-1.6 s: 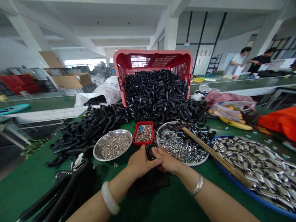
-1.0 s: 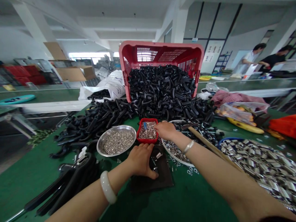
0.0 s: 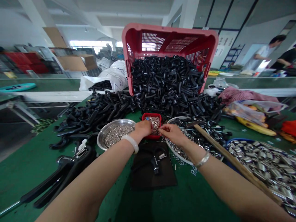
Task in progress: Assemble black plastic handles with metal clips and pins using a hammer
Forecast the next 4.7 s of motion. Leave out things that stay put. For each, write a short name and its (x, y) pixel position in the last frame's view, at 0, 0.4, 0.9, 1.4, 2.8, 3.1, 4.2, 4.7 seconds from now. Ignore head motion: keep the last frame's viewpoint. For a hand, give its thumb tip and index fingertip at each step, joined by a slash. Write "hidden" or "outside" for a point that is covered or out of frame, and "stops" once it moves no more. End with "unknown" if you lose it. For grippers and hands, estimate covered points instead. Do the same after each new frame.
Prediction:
wooden-handled hammer: (225, 154) (225, 154) (225, 154) (225, 154) (202, 147) (195, 168) (229, 151) (229, 151)
left hand: (153, 129)/(150, 128) (152, 135)/(152, 135) (153, 150)/(153, 151) (157, 152)/(155, 152) (160, 180)/(155, 146) (159, 179)/(154, 145) (157, 171)/(154, 153) (154, 141)/(149, 161)
right hand: (159, 130)/(158, 132) (166, 149)/(166, 151) (171, 158)/(164, 150) (172, 160)/(165, 151) (214, 166)/(208, 150) (207, 181)/(193, 163) (175, 157)/(168, 147) (164, 154)/(160, 154)

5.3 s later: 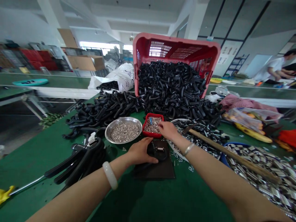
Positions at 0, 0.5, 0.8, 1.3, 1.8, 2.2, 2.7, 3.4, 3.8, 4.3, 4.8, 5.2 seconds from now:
black hand gripper with metal spring: (156, 152) (153, 150) (153, 153) (153, 155) (151, 155) (151, 154) (149, 154) (148, 157) (148, 157) (148, 157) (157, 155) (157, 156)
small blue-handled tool: (151, 121) (155, 114) (167, 134) (171, 139) (168, 136) (170, 139) (157, 140) (155, 127) (154, 120) stops
left hand: (158, 162)/(153, 138) (159, 161)/(154, 136) (153, 149)/(157, 139) (152, 149)/(154, 138) (152, 149)/(154, 138) (152, 149)/(153, 138) (153, 149)/(153, 139) (133, 136)/(131, 135) (127, 131)/(128, 131) (135, 130)/(134, 131) (155, 145)/(155, 144) (155, 145)/(155, 145)
right hand: (159, 127)/(158, 128) (153, 119)/(152, 118) (162, 136)/(164, 135) (164, 142)/(166, 140) (161, 140)/(164, 137) (163, 142)/(166, 141) (155, 145)/(157, 141) (143, 123)/(145, 124) (134, 131)/(134, 130) (136, 128)/(135, 128) (169, 149)/(166, 149) (168, 148)/(166, 149)

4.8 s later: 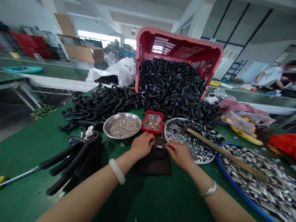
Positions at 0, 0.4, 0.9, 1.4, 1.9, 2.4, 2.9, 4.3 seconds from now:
black hand gripper with metal spring: (156, 152) (156, 152) (155, 153) (149, 157) (149, 157) (149, 157) (149, 157) (145, 152)
left hand: (153, 142)/(153, 141) (153, 142)/(153, 142) (154, 141)/(154, 141) (158, 138)/(153, 142) (157, 138)/(153, 143) (158, 133)/(154, 141) (157, 134)/(153, 141) (148, 143)/(149, 141)
right hand: (167, 146)/(164, 147) (166, 145)/(164, 146) (166, 146)/(162, 144) (156, 142)/(155, 141) (156, 142)/(154, 142) (157, 141)/(153, 139) (158, 139)/(156, 139) (156, 146)/(152, 143)

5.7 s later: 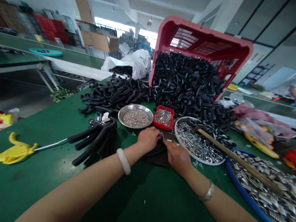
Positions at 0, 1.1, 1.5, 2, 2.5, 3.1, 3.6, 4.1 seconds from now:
black hand gripper with metal spring: (160, 146) (170, 148) (173, 148) (176, 148) (174, 146) stops
wooden-handled hammer: (235, 158) (235, 158) (235, 158) (235, 158) (235, 159) (218, 175) (222, 169) (212, 175)
left hand: (160, 136)/(159, 137) (164, 139)/(165, 139) (165, 141)/(164, 141) (166, 145)/(171, 142) (163, 156)/(168, 145) (162, 150)/(167, 141) stops
right hand: (169, 148)/(164, 141) (174, 156)/(169, 147) (175, 156)/(170, 147) (199, 150)/(196, 139) (233, 160)/(230, 159) (229, 200)/(228, 175) (231, 196)/(229, 171) (225, 197)/(217, 172)

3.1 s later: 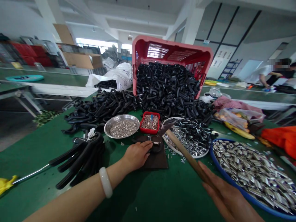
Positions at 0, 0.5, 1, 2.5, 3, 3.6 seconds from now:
black hand gripper with metal spring: (153, 146) (154, 144) (153, 145) (149, 146) (82, 140) hidden
wooden-handled hammer: (193, 163) (196, 157) (191, 165) (194, 147) (189, 136) (189, 136)
left hand: (149, 153)/(153, 143) (148, 153)/(153, 143) (148, 153)/(154, 143) (147, 156)/(147, 140) (83, 140)/(79, 139) (70, 139)/(72, 163)
right hand: (205, 184)/(200, 162) (206, 180)/(200, 157) (204, 182)/(194, 161) (203, 162)/(200, 147) (183, 156)/(180, 144) (88, 139)/(91, 151)

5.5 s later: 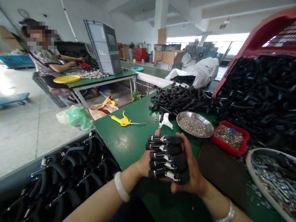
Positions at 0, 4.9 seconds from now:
stack of black hand grippers: (167, 159) (3, 202)
left hand: (169, 180)/(173, 151) (5, 184)/outside

